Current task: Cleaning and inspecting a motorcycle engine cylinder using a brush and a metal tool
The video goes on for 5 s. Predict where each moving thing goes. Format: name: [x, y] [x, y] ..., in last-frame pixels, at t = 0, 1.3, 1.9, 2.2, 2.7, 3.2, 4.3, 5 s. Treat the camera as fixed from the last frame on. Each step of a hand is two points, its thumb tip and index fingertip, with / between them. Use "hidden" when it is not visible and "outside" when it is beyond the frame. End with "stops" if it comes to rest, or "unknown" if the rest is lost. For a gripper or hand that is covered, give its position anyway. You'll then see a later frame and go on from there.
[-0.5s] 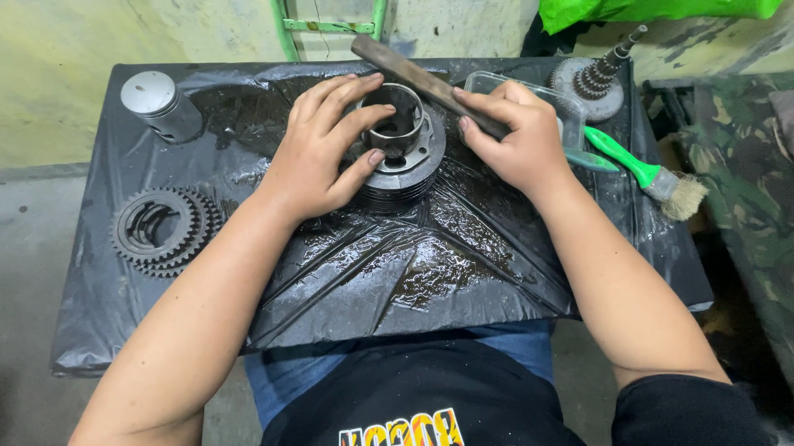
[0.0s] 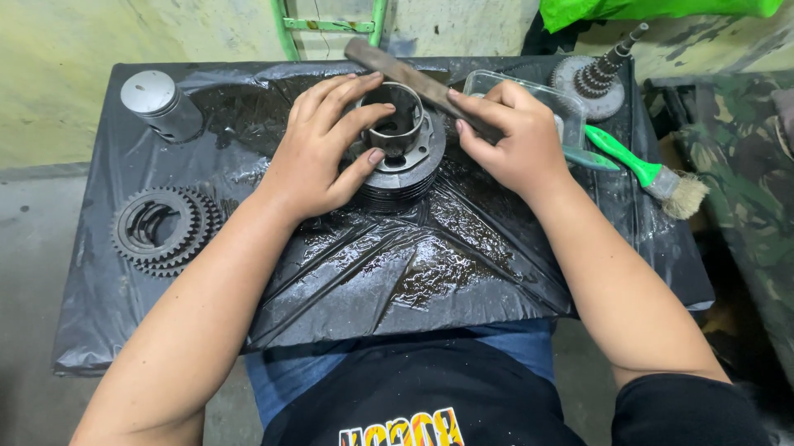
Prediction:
finned metal engine cylinder: [397, 149] [396, 149] [396, 148] [395, 149] [392, 149] [391, 152] [379, 142] [379, 141]
long flat metal file: [426, 88] [421, 90] [419, 92] [414, 93] [419, 90] [418, 103] [415, 97] [418, 95]
left hand: [380, 150]/[389, 110] [381, 152]/[390, 111] [382, 149]/[389, 108] [393, 149]/[384, 110] [380, 152]/[382, 82] [364, 151]/[385, 74] [345, 128]/[358, 76] [370, 150]/[357, 81]
right hand: [463, 122]/[453, 94] [458, 126]/[451, 96] [456, 128]/[448, 99] [453, 131]/[443, 102] [456, 127]/[449, 97] [455, 134]/[443, 106] [468, 135]/[446, 102] [464, 129]/[451, 100]

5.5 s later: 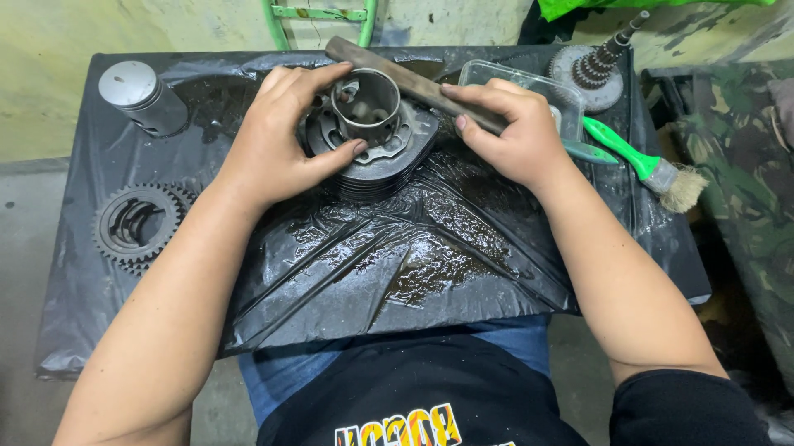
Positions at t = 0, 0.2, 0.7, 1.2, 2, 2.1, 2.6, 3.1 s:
long flat metal file: [414, 84] [428, 72] [413, 83] [407, 86] [407, 89] [411, 82] [407, 87] [401, 83]
right hand: [460, 119]/[446, 90] [470, 109]/[459, 78] [458, 118]/[443, 89] [455, 120]/[440, 96] [454, 123]/[438, 96] [456, 118]/[443, 88] [454, 121]/[440, 93] [446, 126]/[431, 90]

